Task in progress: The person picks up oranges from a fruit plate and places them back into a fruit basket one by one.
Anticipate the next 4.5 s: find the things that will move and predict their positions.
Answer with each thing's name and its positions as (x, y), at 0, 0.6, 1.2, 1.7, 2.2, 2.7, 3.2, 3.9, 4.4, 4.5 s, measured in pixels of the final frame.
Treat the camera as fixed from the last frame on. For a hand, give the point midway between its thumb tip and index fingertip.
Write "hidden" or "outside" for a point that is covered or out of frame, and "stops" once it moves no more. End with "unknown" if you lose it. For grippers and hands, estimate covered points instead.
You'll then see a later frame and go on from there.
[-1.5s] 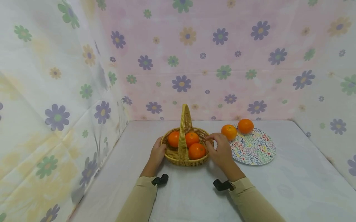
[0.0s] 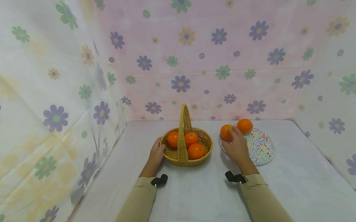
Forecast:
orange: (228, 133) (228, 132) (227, 134) (227, 135) (227, 136) (229, 137) (229, 136) (220, 135) (215, 137) (213, 138)
right hand: (222, 135) (223, 137) (222, 137) (222, 138) (221, 139) (223, 139) (223, 136) (214, 134) (209, 136) (207, 137)

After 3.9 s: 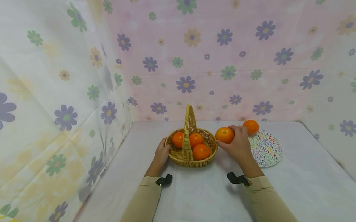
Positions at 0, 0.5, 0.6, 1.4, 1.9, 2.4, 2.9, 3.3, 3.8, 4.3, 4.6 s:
orange: (225, 136) (220, 138) (218, 139) (207, 146) (205, 147) (204, 147) stops
right hand: (219, 135) (214, 137) (212, 138) (200, 145) (198, 146) stops

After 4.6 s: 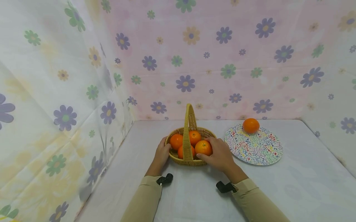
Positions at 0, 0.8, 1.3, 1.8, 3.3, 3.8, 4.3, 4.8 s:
right hand: (198, 148) (198, 147) (198, 146) (202, 144) (231, 137) (232, 137) (232, 138) (231, 140)

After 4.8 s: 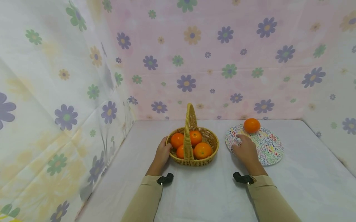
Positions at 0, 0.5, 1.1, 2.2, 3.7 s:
orange: (252, 126) (252, 126) (251, 126) (233, 133) (209, 140)
right hand: (232, 140) (239, 134) (246, 127) (224, 129) (200, 141)

